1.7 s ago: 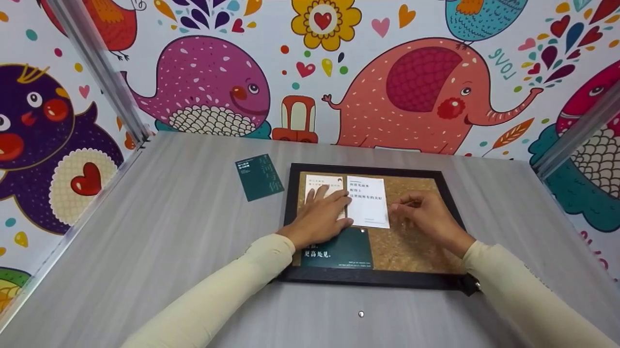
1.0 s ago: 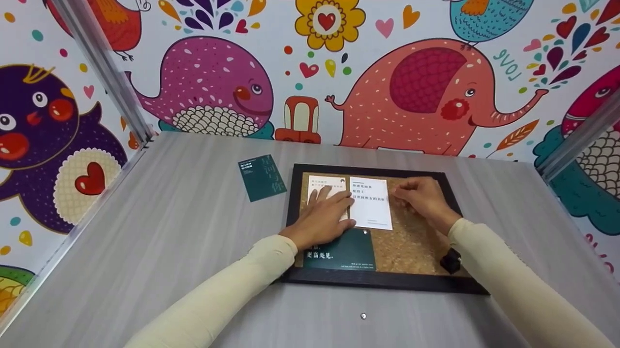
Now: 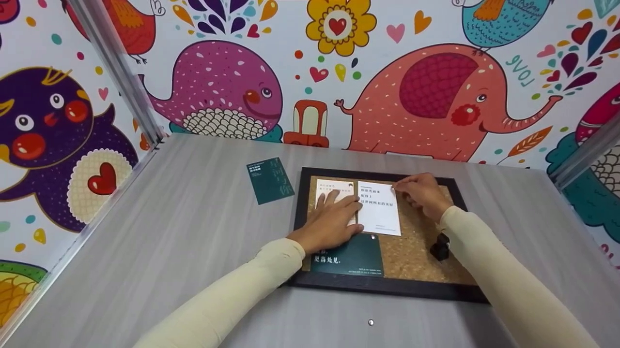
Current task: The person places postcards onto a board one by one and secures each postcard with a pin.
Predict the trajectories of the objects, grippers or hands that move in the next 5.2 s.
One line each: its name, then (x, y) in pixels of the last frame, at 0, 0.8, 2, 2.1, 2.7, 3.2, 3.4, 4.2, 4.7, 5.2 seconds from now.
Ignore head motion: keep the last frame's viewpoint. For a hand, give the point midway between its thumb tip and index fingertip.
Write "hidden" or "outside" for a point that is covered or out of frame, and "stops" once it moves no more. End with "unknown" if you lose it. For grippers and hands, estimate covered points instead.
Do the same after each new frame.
dark green portrait postcard: (270, 181) (270, 181) (270, 181) (270, 181) (270, 181) (270, 181) (271, 181) (265, 178) (254, 177) (255, 178)
left hand: (362, 220) (363, 220) (344, 196) (332, 190) (277, 175) (260, 176) (261, 177) (253, 173) (237, 171) (238, 168)

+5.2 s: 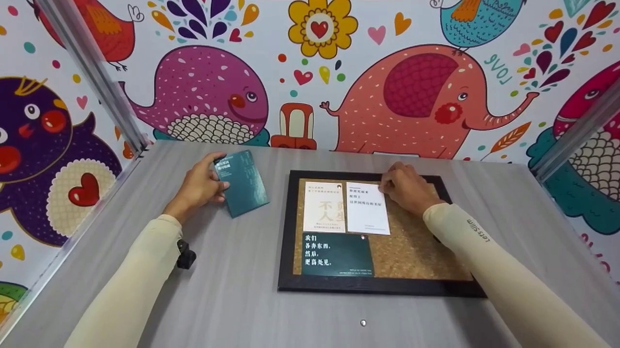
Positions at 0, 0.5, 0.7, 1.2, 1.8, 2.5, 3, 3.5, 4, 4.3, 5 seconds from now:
dark green portrait postcard: (242, 183) (261, 180) (273, 184) (310, 195) (330, 204) (357, 216) (375, 224) (379, 229) (387, 234) (395, 236) (404, 235)
left hand: (226, 174) (244, 171) (258, 175) (294, 183) (317, 191) (344, 203) (363, 210) (366, 215) (374, 220) (382, 220) (393, 220)

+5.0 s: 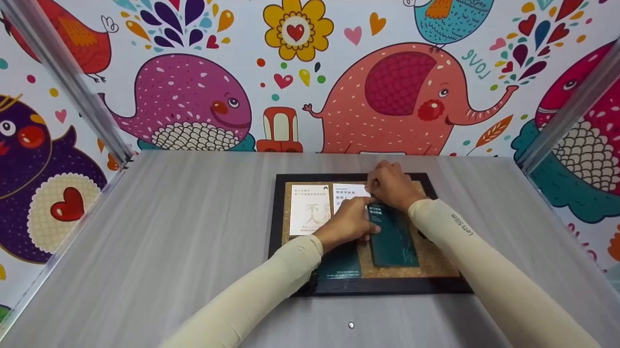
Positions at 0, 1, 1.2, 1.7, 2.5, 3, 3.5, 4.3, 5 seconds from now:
dark green portrait postcard: (391, 234) (402, 237) stops
left hand: (380, 220) (386, 232) (386, 235) (386, 238) (388, 237) (390, 244) stops
right hand: (368, 194) (369, 194) (369, 194) (369, 194) (369, 195) (369, 195) (367, 193) (368, 205) (373, 257)

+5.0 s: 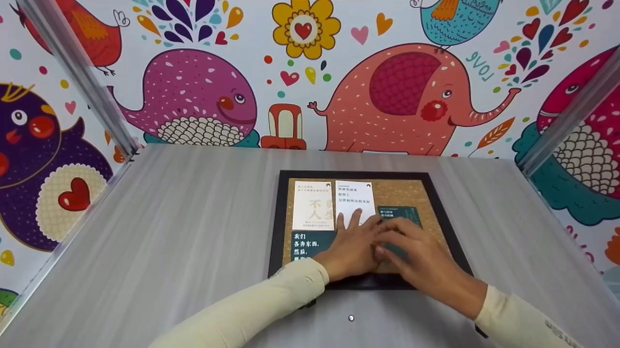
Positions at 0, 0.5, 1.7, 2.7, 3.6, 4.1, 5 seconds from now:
silver thumbtack: (351, 318) (351, 318) hidden hidden (406, 255) (419, 236) (415, 215)
right hand: (374, 252) (366, 307) (346, 332) (367, 311) (401, 260) (417, 240) (414, 219)

